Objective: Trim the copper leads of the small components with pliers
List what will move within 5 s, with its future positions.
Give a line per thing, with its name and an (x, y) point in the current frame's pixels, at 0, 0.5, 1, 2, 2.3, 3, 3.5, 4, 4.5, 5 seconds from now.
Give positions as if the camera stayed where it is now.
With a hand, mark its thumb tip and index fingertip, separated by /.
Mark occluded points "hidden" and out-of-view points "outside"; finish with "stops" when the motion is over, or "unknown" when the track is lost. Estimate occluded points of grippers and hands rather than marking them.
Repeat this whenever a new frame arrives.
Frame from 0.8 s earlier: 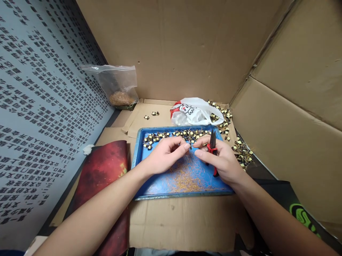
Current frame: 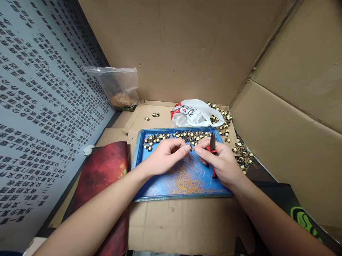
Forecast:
red-handled pliers: (212, 150) (213, 150) (212, 152) (211, 152) (211, 156) (203, 165) (206, 163) (210, 161) (210, 153) (209, 152)
left hand: (193, 147)/(184, 158) (193, 147)/(186, 158) (194, 149)/(191, 159) (193, 149)/(188, 160) (191, 149)/(181, 160) (190, 152)/(178, 160) (190, 147)/(179, 160) (194, 154)/(178, 161) (194, 150)/(188, 163) (193, 150)/(187, 163)
right hand: (195, 149)/(197, 154) (196, 148)/(200, 155) (194, 149)/(198, 157) (193, 152)/(196, 157) (195, 152)/(195, 155) (198, 162)/(192, 162) (197, 159)/(192, 159) (196, 154)/(193, 156) (192, 153)/(193, 155) (190, 154)/(192, 157)

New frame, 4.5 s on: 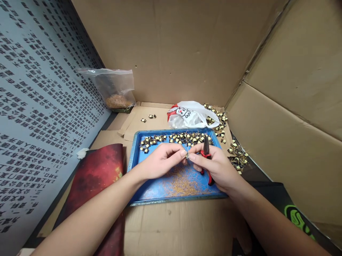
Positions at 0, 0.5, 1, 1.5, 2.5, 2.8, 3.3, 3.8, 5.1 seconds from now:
red-handled pliers: (206, 154) (205, 154) (209, 154) (203, 164) (207, 157) (209, 158) (210, 154) (204, 161) (206, 154)
small yellow and black component with copper leads: (187, 155) (187, 155) (189, 156) (186, 156) (188, 153) (189, 154) (192, 150) (189, 154) (188, 156)
left hand: (190, 152)/(185, 165) (189, 152)/(184, 165) (190, 154)/(179, 165) (189, 152)/(179, 162) (191, 154)/(189, 163) (191, 156)/(195, 160) (184, 143)/(189, 148) (190, 152)/(188, 160) (191, 159)/(183, 162)
right hand: (188, 155)/(189, 157) (186, 156)/(189, 159) (191, 154)/(190, 152) (189, 158)/(189, 163) (189, 156)/(185, 150) (190, 157)/(185, 149) (189, 155)/(195, 151) (188, 159)/(192, 157) (190, 154)/(191, 158)

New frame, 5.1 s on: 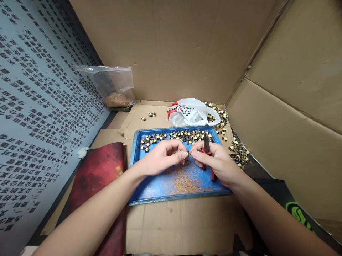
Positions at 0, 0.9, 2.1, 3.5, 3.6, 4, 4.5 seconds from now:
left hand: (192, 157)/(184, 160) (192, 154)/(186, 160) (192, 154)/(187, 167) (198, 160)/(197, 171) (199, 160)/(197, 170) (192, 150)/(187, 161) (191, 150)/(185, 161)
right hand: (190, 152)/(191, 156) (191, 152)/(194, 158) (190, 155)/(194, 160) (193, 148)/(192, 152) (193, 148)/(192, 152) (193, 148)/(190, 144) (191, 149)/(190, 152)

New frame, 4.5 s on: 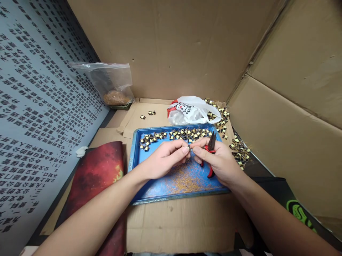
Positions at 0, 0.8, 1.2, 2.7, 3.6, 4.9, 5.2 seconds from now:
red-handled pliers: (211, 149) (207, 151) (205, 153) (207, 155) (205, 154) (197, 150) (198, 150)
small yellow and black component with copper leads: (190, 148) (190, 155) (189, 156) (189, 155) (189, 155) (180, 141) (181, 141)
left hand: (191, 149)/(185, 160) (194, 157)/(184, 165) (194, 158)/(183, 166) (194, 157)/(184, 165) (192, 157)/(181, 166) (181, 141)/(183, 146) (181, 142)/(183, 147)
right hand: (192, 148)/(191, 151) (190, 153)/(195, 158) (188, 155)/(194, 159) (189, 156)/(194, 160) (189, 155)/(195, 159) (191, 153)/(182, 142) (192, 154)/(183, 143)

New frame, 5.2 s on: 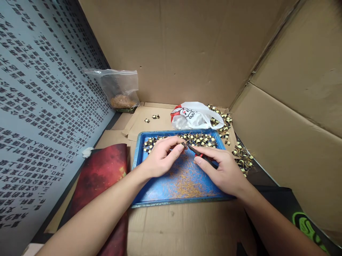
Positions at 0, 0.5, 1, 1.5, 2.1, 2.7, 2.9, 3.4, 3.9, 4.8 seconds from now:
right hand: (195, 158)/(186, 147) (195, 159)/(185, 152) (194, 157)/(186, 152) (194, 156)/(188, 152) (195, 153)/(203, 170) (195, 154)/(201, 170) (196, 152)/(197, 166) (196, 151)/(199, 167) (194, 153)/(201, 169) (197, 149)/(196, 164)

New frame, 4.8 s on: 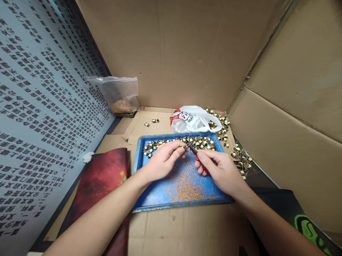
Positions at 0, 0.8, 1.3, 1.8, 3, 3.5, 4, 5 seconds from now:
red-handled pliers: (197, 155) (197, 158) (197, 155) (196, 155) (198, 158) (201, 154) (206, 158) (209, 159)
small yellow and black component with copper leads: (185, 148) (186, 151) (184, 147) (184, 148) (187, 152) (187, 151) (191, 156) (193, 158)
left hand: (186, 149)/(186, 156) (186, 152)/(186, 157) (185, 148)/(185, 154) (183, 150)/(186, 150) (188, 152)/(187, 161) (190, 152)/(183, 165) (195, 160)/(200, 162) (195, 158)/(200, 156)
right hand: (196, 152)/(196, 167) (195, 157)/(202, 173) (195, 155)/(194, 165) (195, 156)/(193, 164) (196, 157)/(204, 174) (194, 158)/(190, 149) (193, 160)/(193, 157) (192, 162)/(197, 160)

